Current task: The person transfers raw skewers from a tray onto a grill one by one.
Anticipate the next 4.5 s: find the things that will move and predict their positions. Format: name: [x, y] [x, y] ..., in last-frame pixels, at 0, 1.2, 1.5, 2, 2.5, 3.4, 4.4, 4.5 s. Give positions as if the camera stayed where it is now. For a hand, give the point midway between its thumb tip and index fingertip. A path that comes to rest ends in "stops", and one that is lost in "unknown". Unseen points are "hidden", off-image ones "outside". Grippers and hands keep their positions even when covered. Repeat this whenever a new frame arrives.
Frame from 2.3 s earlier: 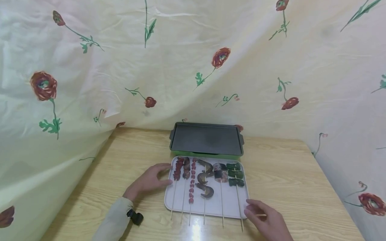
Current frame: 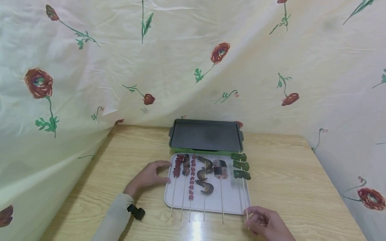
green pepper skewer: [241, 167] [240, 135] [237, 131] [231, 130] stops
right hand: [252, 219] [250, 175] [245, 168] [241, 163] [241, 162] [241, 162] [251, 180] [249, 185]

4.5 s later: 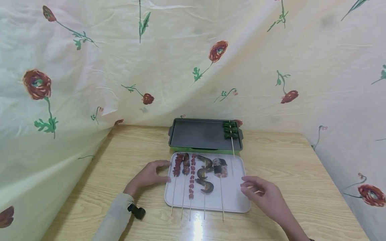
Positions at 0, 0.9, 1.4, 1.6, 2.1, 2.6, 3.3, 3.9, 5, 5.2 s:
fish chunk skewer: [220, 169] [220, 169] [220, 169] [220, 170] [221, 169] [222, 170] [224, 170] [222, 165] [224, 134] [223, 130]
right hand: [248, 183] [233, 209] [230, 214] [229, 214] [230, 213] [233, 215] [233, 216] [232, 214] [233, 176] [231, 169]

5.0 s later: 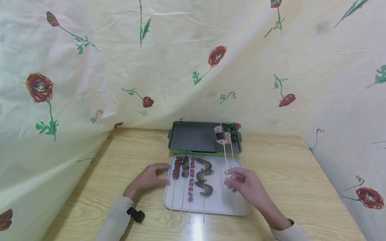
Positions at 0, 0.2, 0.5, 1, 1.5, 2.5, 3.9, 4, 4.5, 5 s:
fish chunk skewer: [223, 137] [222, 133] [220, 131] [218, 130] [217, 131] stops
right hand: [231, 178] [230, 171] [228, 165] [226, 160] [224, 159] [224, 160] [228, 182] [226, 185] [218, 203] [212, 213]

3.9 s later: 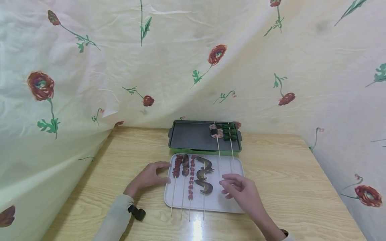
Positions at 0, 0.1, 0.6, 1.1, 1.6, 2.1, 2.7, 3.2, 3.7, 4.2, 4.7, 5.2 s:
shrimp skewer: [203, 175] [203, 175] [203, 175] [203, 175] [203, 176] [205, 176] [206, 177] [205, 174] [204, 164] [205, 148] [209, 131] [206, 127]
right hand: [228, 180] [226, 183] [218, 201] [212, 211] [210, 212] [210, 211] [212, 215] [213, 214] [213, 206] [215, 186] [217, 164] [213, 155]

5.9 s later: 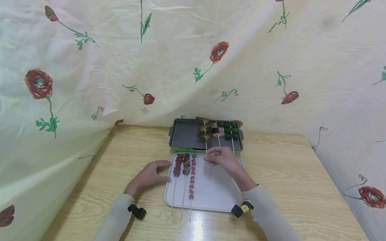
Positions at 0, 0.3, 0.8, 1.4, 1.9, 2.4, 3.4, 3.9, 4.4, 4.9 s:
right hand: [212, 155] [213, 155] [212, 155] [211, 156] [213, 160] [211, 173] [200, 211] [198, 215] [196, 214] [197, 212]

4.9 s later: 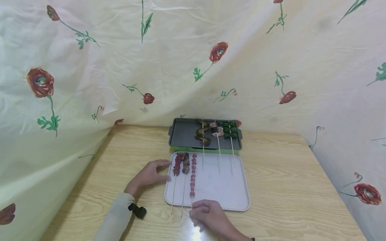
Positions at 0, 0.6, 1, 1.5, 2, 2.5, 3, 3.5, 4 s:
small red sausage skewer: [193, 175] [194, 176] [196, 175] [193, 173] [194, 158] [194, 141] [192, 131] [192, 132] [191, 134]
right hand: [197, 210] [198, 211] [200, 212] [200, 213] [200, 197] [198, 176] [197, 160] [197, 156] [196, 157]

